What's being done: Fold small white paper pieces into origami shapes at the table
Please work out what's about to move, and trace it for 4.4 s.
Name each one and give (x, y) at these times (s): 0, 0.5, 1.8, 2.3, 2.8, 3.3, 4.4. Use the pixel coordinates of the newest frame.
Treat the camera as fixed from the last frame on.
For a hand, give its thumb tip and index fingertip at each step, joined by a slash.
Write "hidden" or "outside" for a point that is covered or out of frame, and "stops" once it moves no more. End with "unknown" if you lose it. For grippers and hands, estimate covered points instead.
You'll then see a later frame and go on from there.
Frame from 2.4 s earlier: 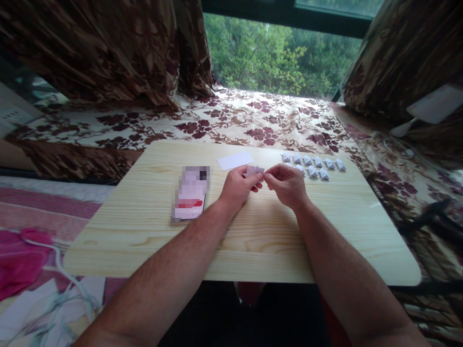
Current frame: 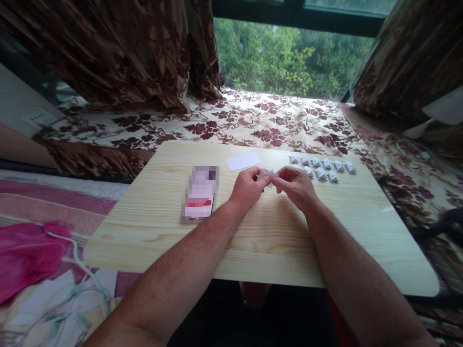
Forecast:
left hand: (272, 177)/(270, 180) (272, 178)/(269, 181) (275, 179)/(268, 179) (276, 179)/(270, 179) (266, 171)/(263, 176) (271, 178)/(273, 174) (266, 171)/(262, 163)
right hand: (271, 179)/(276, 182) (268, 179)/(276, 185) (272, 177)/(276, 181) (277, 178)/(280, 181) (273, 172)/(275, 169) (273, 172)/(275, 164) (274, 177)/(273, 170)

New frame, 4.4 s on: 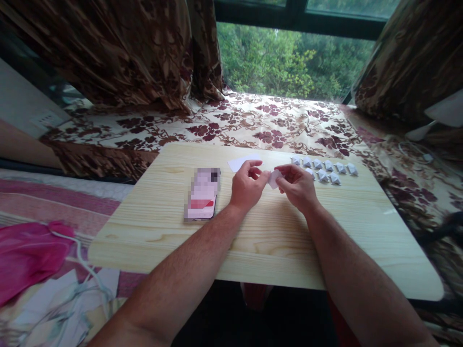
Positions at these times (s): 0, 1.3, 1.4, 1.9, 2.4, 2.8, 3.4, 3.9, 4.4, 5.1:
left hand: (268, 173)/(264, 164) (277, 176)/(271, 176) (277, 177)/(271, 176) (273, 176)/(272, 173) (270, 175)/(268, 168) (271, 176)/(268, 173) (268, 181)/(269, 179) (275, 181)/(272, 176) stops

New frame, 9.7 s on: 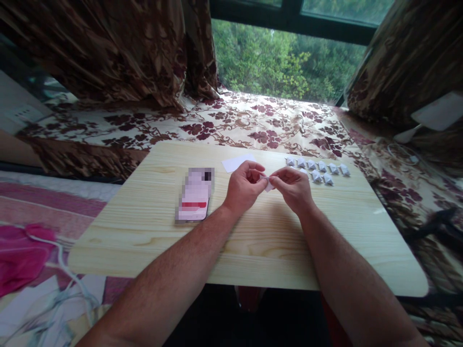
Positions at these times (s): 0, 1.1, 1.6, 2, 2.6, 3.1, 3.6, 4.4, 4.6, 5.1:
small folded white origami paper: (269, 184) (267, 185) (267, 188) (267, 187) (268, 184) (268, 185) (267, 187) (263, 180) (263, 173) (263, 178)
left hand: (270, 180)/(264, 171) (269, 179)/(262, 171) (269, 181)/(263, 173) (267, 179)/(260, 172) (270, 180)/(263, 170) (272, 178)/(264, 180) (271, 178)/(266, 181) (265, 174)/(261, 177) (263, 171)/(257, 171) (266, 176)/(263, 171)

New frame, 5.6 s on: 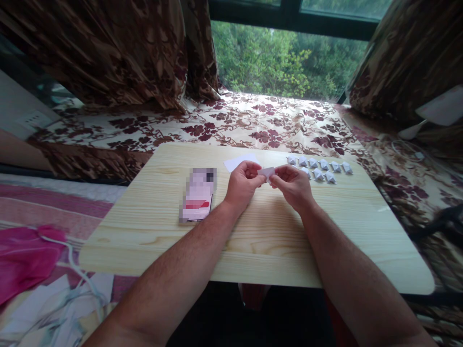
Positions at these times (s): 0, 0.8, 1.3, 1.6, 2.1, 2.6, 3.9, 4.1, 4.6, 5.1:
left hand: (267, 178)/(260, 169) (269, 177)/(263, 171) (267, 179)/(267, 175) (265, 181)/(267, 177) (270, 176)/(265, 176) (273, 178)/(266, 172) (272, 178)/(264, 174) (272, 178)/(265, 175) (274, 178)/(264, 173) (273, 177)/(265, 170)

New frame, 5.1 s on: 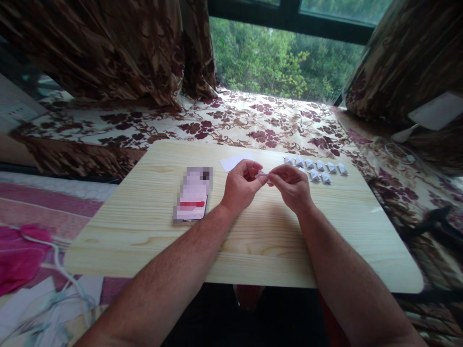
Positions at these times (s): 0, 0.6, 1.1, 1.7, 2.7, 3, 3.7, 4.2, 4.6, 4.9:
left hand: (270, 178)/(262, 170) (270, 174)/(262, 178) (267, 172)/(264, 178) (266, 176)/(262, 179) (261, 171)/(256, 173) (262, 172)/(257, 174) (268, 176)/(263, 172) (263, 175)/(264, 171) (266, 179)/(263, 173) (266, 182)/(263, 169)
right hand: (270, 174)/(271, 176) (272, 174)/(274, 176) (270, 176)/(271, 178) (267, 177)/(268, 180) (264, 181)/(266, 174) (266, 178)/(269, 180) stops

